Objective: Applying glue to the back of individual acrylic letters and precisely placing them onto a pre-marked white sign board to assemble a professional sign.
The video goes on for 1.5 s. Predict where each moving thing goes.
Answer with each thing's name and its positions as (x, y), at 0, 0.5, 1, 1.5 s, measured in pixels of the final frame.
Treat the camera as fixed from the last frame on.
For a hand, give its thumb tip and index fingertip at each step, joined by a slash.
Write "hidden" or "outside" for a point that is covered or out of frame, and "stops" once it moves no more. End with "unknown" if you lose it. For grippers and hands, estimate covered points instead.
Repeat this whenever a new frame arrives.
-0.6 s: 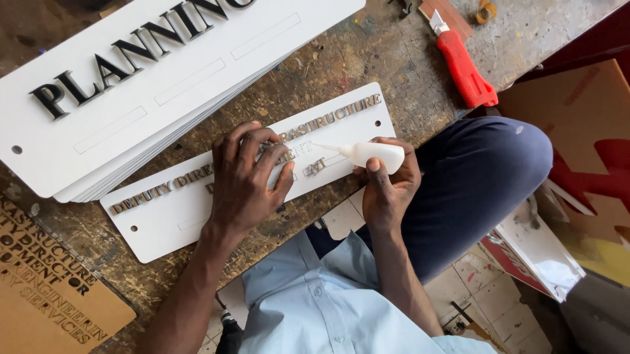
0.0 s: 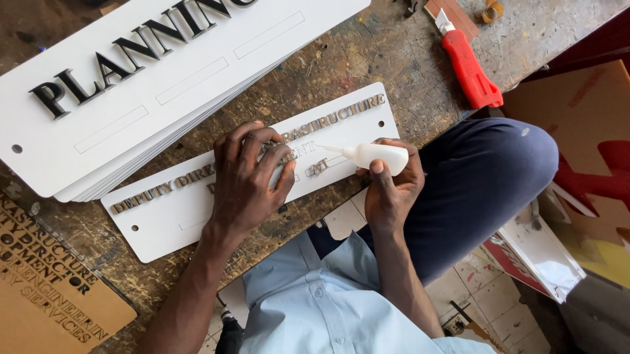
right hand: (376, 163)/(387, 143) (385, 163)/(391, 142) stops

